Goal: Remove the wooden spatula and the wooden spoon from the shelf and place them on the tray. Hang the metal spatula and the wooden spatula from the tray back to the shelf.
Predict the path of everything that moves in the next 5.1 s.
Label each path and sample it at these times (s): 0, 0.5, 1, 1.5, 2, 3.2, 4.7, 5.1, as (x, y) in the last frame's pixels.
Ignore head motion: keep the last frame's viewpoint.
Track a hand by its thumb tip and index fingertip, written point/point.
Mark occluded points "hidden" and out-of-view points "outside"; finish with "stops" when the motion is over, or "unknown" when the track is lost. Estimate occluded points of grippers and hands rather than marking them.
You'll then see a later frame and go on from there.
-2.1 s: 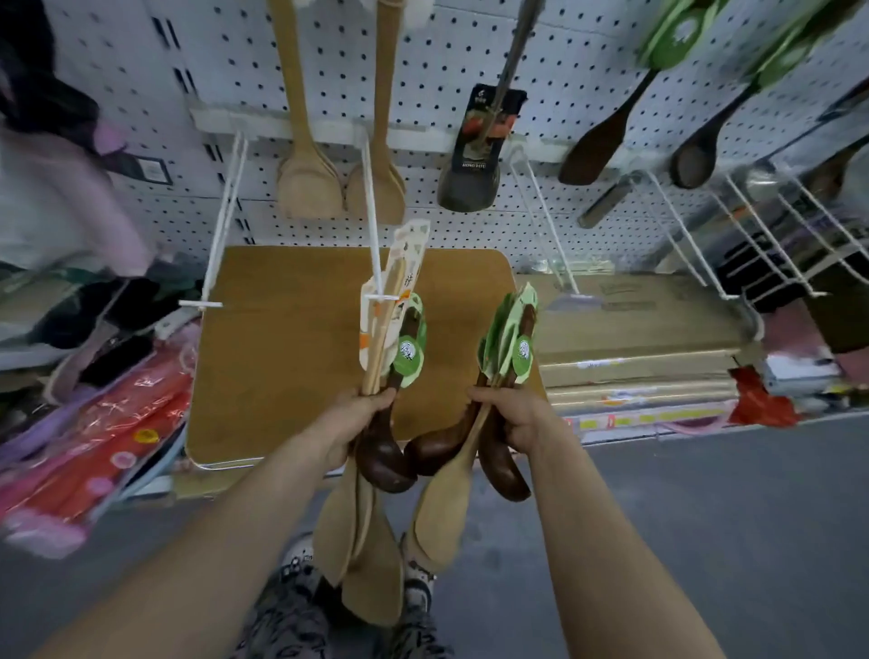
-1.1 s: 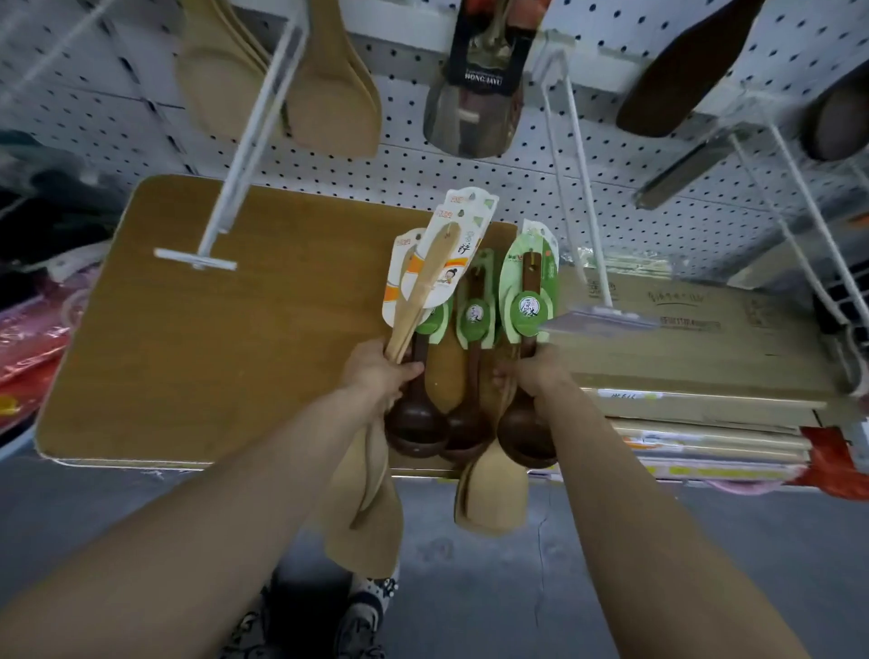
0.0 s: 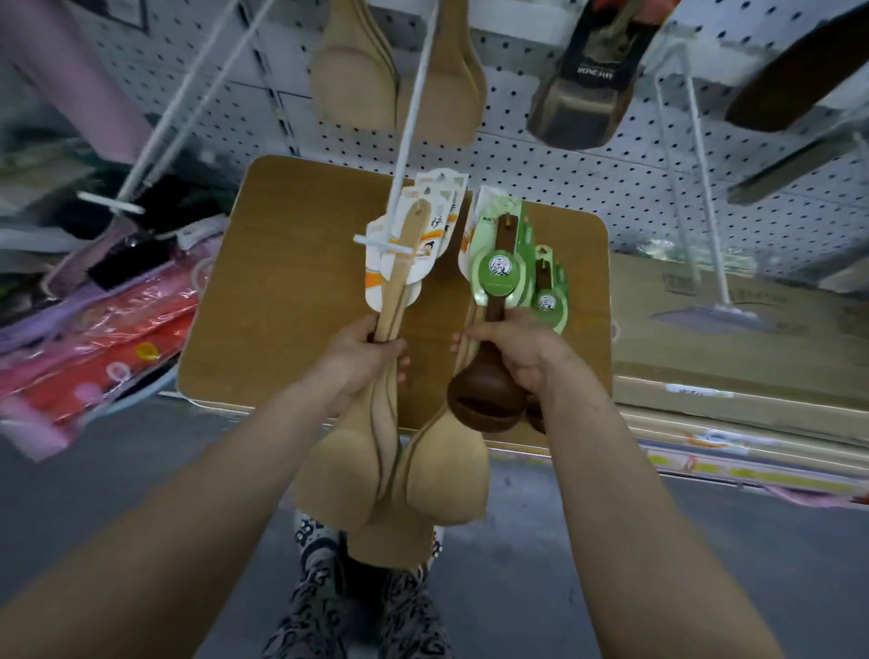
dark wooden ladle with green label: (494, 319) (353, 297) (335, 291) (439, 296) (572, 327) (565, 315) (565, 315) hidden
bunch of light wooden spatulas: (384, 367) (256, 340) (251, 304) (252, 293) stops
pair of light wooden spatulas: (462, 374) (340, 339) (313, 302) stops
left hand: (402, 347)/(403, 333) (271, 330)/(274, 313) (251, 319)/(258, 277) (370, 338)/(380, 325) (499, 364)/(502, 344) (482, 345)/(482, 317) unknown
right hand: (462, 339)/(463, 327) (337, 316)/(336, 305) (329, 291)/(324, 293) (428, 309)/(436, 301) (562, 341)/(568, 331) (510, 328)/(516, 304) unknown

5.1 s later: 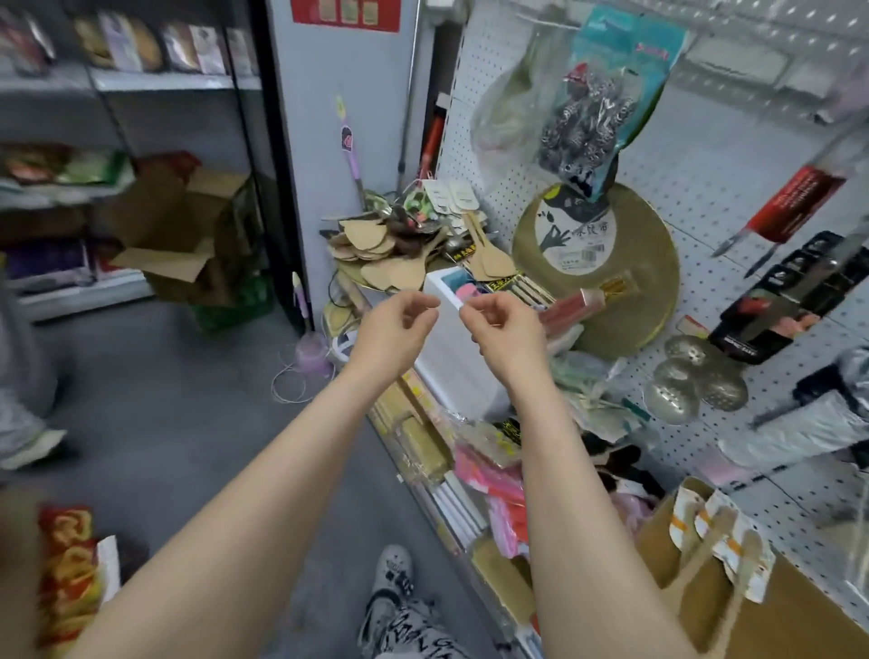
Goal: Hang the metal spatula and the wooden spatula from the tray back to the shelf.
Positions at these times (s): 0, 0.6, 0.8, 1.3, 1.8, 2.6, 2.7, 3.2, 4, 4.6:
wooden spatulas with white tags: (478, 238) (478, 238) (478, 238) (478, 238) (478, 238) (477, 229) (471, 218) (452, 221) (436, 210) (448, 204)
left hand: (432, 308)/(438, 304) (379, 190)/(381, 190) (376, 181)/(381, 179) (378, 158)/(382, 158) (412, 183)/(417, 184) (412, 195)/(417, 195) (407, 193)/(413, 192) (394, 199)/(398, 199) (400, 203)/(399, 206) (413, 202)/(409, 211)
right hand: (461, 306)/(464, 310) (401, 193)/(403, 194) (400, 186)/(401, 186) (391, 164)/(394, 164) (445, 199)/(452, 200) (472, 227)/(479, 232) (466, 215)/(471, 219) (445, 221)/(454, 223) (432, 210)/(434, 214) (441, 201)/(445, 209)

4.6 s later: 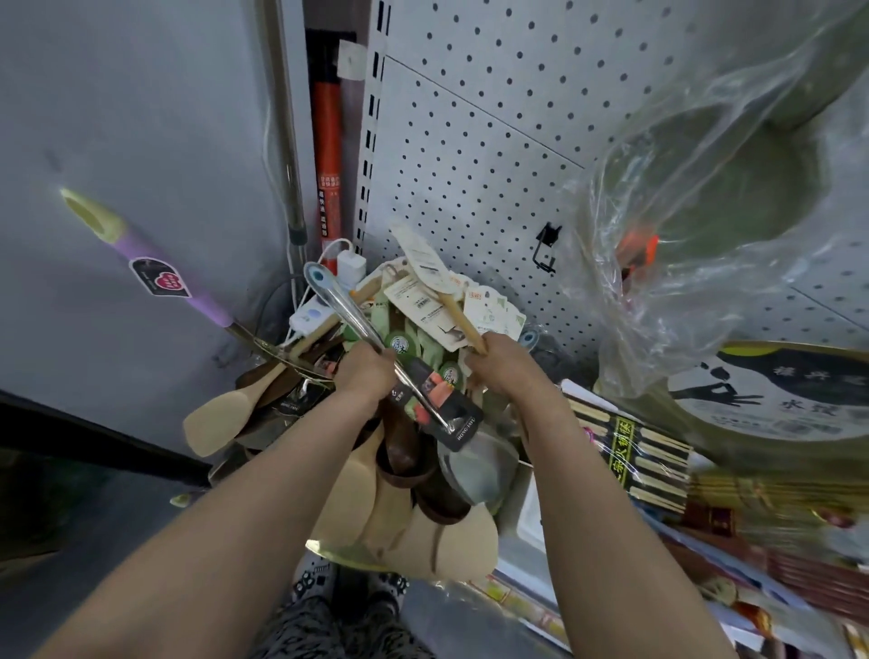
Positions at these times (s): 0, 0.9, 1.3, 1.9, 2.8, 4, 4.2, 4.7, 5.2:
wooden spatulas with white tags: (486, 356) (484, 385) (446, 384) (472, 379) (499, 431) (469, 428) (468, 428) (483, 434) (492, 412)
metal spatula with black label: (421, 397) (332, 418) (320, 432) (347, 422) (373, 423) (397, 447) (395, 450) (395, 447) (370, 438)
dark wooden ladle with green label: (402, 401) (402, 401) (378, 399) (390, 391) (402, 390) (396, 401) (399, 402) (400, 410) (393, 409)
small metal ladle: hidden (476, 417) (472, 417) (467, 418) (477, 450) hidden hidden hidden hidden
left hand: (391, 345)/(384, 357) (341, 319)/(334, 346) (338, 365)/(297, 357) (385, 362)/(353, 370) (407, 356)/(391, 367) (435, 407)/(410, 408) (429, 407)/(411, 404) (428, 410)/(409, 406) (419, 397)/(396, 390)
right hand: (469, 353)/(474, 355) (453, 379)/(462, 377) (409, 375)/(430, 375) (445, 376)/(457, 369) (485, 429)/(513, 425) (439, 419)/(485, 384) (431, 432)/(483, 384) (476, 426)/(492, 381) (483, 388)/(500, 343)

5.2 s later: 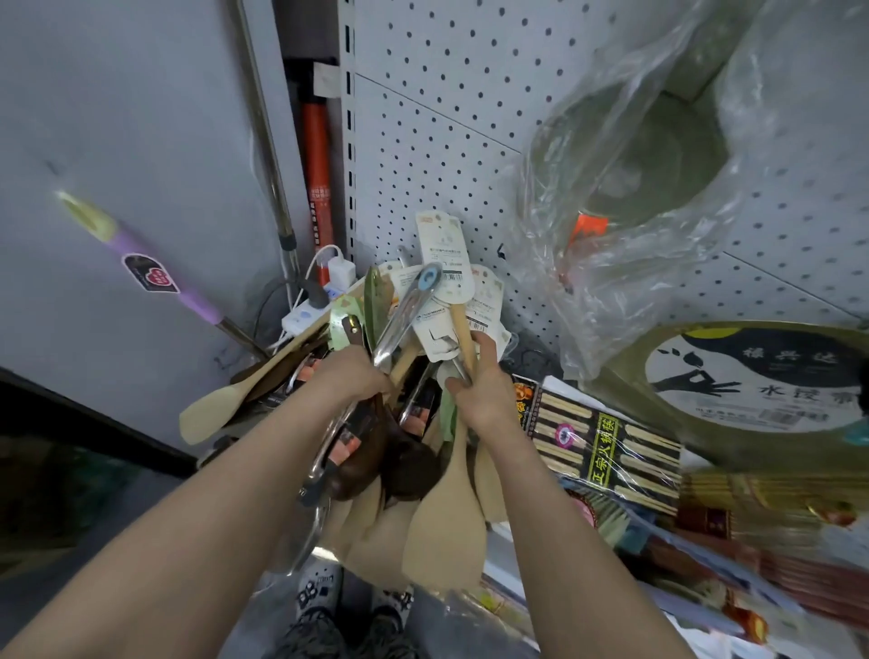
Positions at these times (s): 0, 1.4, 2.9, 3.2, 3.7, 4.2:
wooden spatulas with white tags: (462, 401) outside outside outside outside outside
metal spatula with black label: (346, 428) (353, 633) outside outside outside outside
dark wooden ladle with green label: (358, 394) (396, 547) outside outside outside outside
light wooden spatula with orange-white tag: (387, 394) (397, 585) outside outside outside outside
left hand: (391, 387)/(370, 381) (438, 564)/(417, 550) outside outside outside outside
right hand: (453, 378)/(470, 334) (500, 644)/outside outside outside outside outside

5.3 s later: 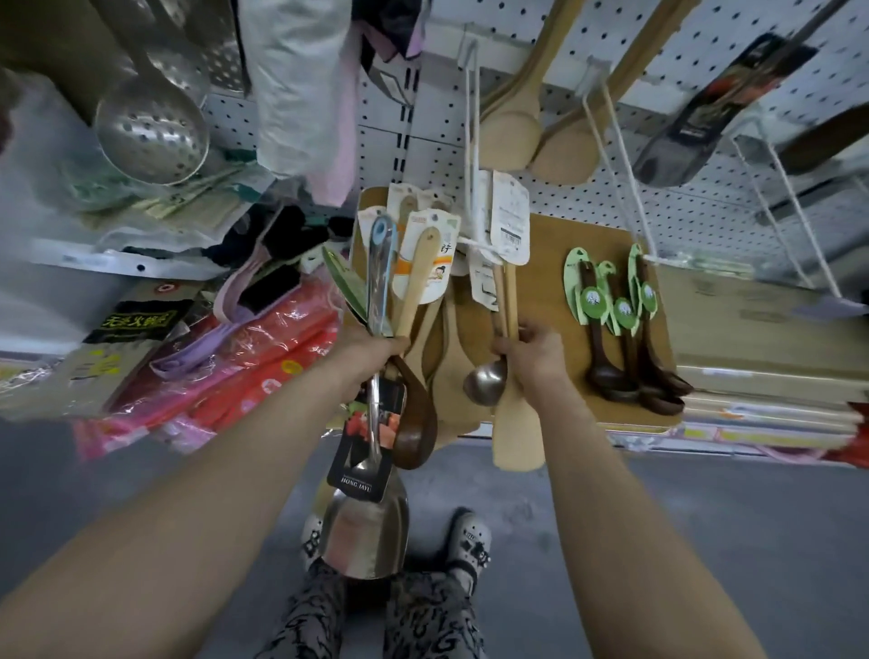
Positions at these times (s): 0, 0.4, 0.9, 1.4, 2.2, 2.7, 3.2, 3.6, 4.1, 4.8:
wooden spatulas with white tags: (511, 333) (521, 332) (470, 342) (470, 314) (448, 312) stops
metal spatula with black label: (373, 414) (442, 429) (415, 399) (375, 395) (464, 401) (579, 420) (640, 407) (678, 395) (690, 384) (697, 386)
dark wooden ladle with green label: (394, 364) (456, 378) (430, 346) (393, 340) (490, 348) (595, 368) (661, 359) (694, 350) (695, 339) (703, 340)
light wooden spatula with orange-white tag: (399, 353) (458, 365) (432, 332) (398, 323) (496, 333) (598, 352) (666, 347) (697, 340) (696, 327) (703, 330)
small metal ladle: (489, 353) (514, 363) hidden hidden (535, 347) (682, 338) (744, 353) (749, 334) (725, 317) (765, 324)
left hand: (413, 343)/(400, 348) (473, 357)/(463, 361) (442, 324)/(436, 326) (406, 320)/(404, 323) (507, 327)/(500, 331) (614, 353)/(595, 360) (681, 345)/(664, 349) (708, 332)/(698, 335) (713, 321)/(690, 324) (719, 323)/(699, 326)
right hand: (494, 347)/(500, 326) (506, 358)/(510, 337) (450, 352)/(444, 332) (472, 308)/(462, 317) (522, 344)/(508, 329) (655, 363)/(644, 347) (715, 363)/(709, 360) (724, 361)/(719, 348) (689, 352)/(691, 342) (704, 352)/(690, 338)

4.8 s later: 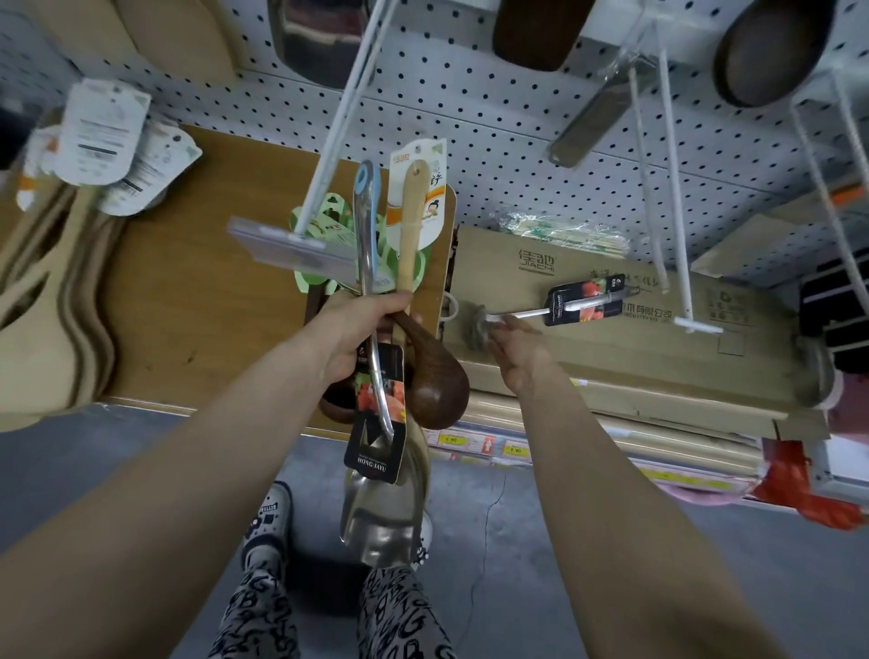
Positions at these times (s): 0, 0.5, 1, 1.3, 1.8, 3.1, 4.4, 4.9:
metal spatula with black label: (379, 385) (380, 384) (382, 372) (377, 367) (380, 368) outside (183, 332) (250, 301)
dark wooden ladle with green label: (402, 321) (402, 321) (403, 307) (395, 304) (390, 301) outside (318, 264) (344, 263)
light wooden spatula with orange-white tag: (403, 306) (404, 303) (403, 295) (396, 289) (395, 297) (127, 271) (36, 271) (36, 271)
small metal ladle: (554, 310) (558, 307) (557, 307) (556, 305) (538, 256) (529, 258) stops
left hand: (416, 297)/(412, 301) (416, 296)/(411, 300) (418, 281)/(415, 294) (410, 278)/(407, 289) (407, 283)/(407, 292) outside (195, 222)/(191, 275) (261, 238)/(254, 220)
right hand: (490, 343)/(491, 325) (467, 317)/(469, 312) (468, 302)/(484, 287) (473, 287)/(476, 301) (478, 279)/(480, 266) (95, 232)/(89, 247) (301, 275)/(306, 270) (331, 282)/(349, 268)

